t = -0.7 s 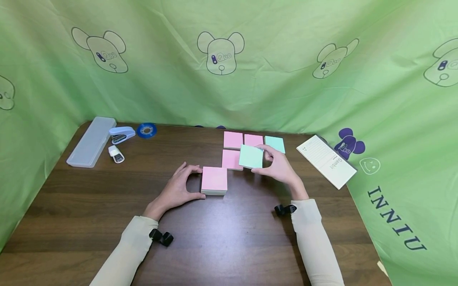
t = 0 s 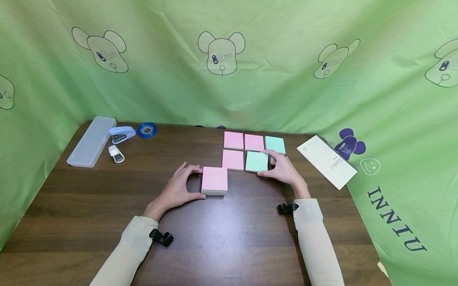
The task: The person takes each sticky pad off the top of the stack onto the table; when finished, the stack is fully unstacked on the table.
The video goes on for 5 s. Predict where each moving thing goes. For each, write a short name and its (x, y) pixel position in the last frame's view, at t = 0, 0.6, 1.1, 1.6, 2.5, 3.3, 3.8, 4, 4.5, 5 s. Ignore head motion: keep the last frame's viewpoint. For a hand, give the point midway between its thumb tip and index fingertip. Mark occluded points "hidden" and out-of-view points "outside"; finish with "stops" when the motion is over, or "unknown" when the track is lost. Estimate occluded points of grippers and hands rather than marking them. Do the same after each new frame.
pink sticky pad: (215, 178) (215, 178) (215, 178) (215, 178) (215, 178) (215, 178) (215, 178) (215, 178) (221, 174) (237, 170)
right hand: (263, 163) (264, 165) (263, 163) (263, 163) (248, 165) (226, 178) (221, 182) (222, 181) (226, 177) (243, 174)

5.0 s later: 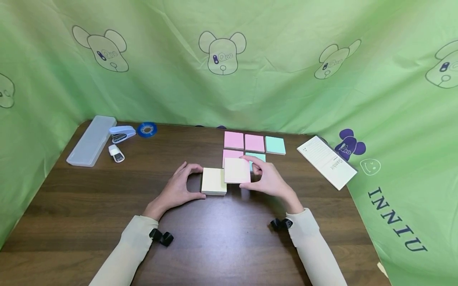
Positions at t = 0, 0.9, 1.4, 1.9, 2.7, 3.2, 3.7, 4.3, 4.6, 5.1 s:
pink sticky pad: (238, 170) (273, 167) (281, 166) (280, 168) (278, 164) stops
right hand: (243, 174) (281, 169) (288, 167) (289, 171) (287, 166) (281, 164) (248, 173) (221, 184) (220, 183) (226, 183)

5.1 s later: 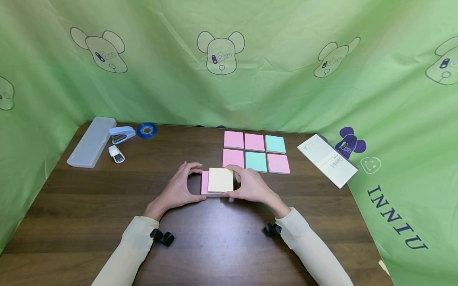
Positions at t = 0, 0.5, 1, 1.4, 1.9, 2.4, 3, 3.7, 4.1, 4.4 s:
pale yellow sticky pad: (220, 180) (234, 180) (242, 181) (240, 183) (238, 185) stops
right hand: (227, 183) (240, 184) (248, 184) (246, 185) (244, 186) (246, 186) (245, 185) (231, 184) (223, 184) (220, 185)

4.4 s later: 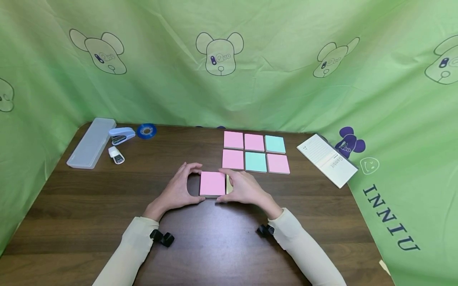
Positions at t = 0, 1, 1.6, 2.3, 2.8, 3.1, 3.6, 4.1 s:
pink sticky pad: (213, 183) (222, 179) (236, 181) (250, 184) (261, 186) (262, 187) stops
right hand: (220, 186) (229, 183) (243, 184) (257, 187) (269, 188) (270, 190) (270, 191) (262, 188)

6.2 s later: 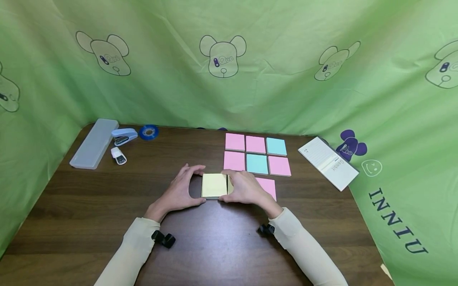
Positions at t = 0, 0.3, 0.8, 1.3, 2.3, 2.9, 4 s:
pale yellow sticky pad: (215, 185) (217, 183) (218, 176) (217, 183) (219, 169) (214, 157) (211, 160)
left hand: (207, 184) (207, 183) (206, 187) (205, 187) (205, 193) stops
right hand: (224, 188) (225, 185) (227, 178) (225, 186) (225, 173) (221, 159) (219, 159)

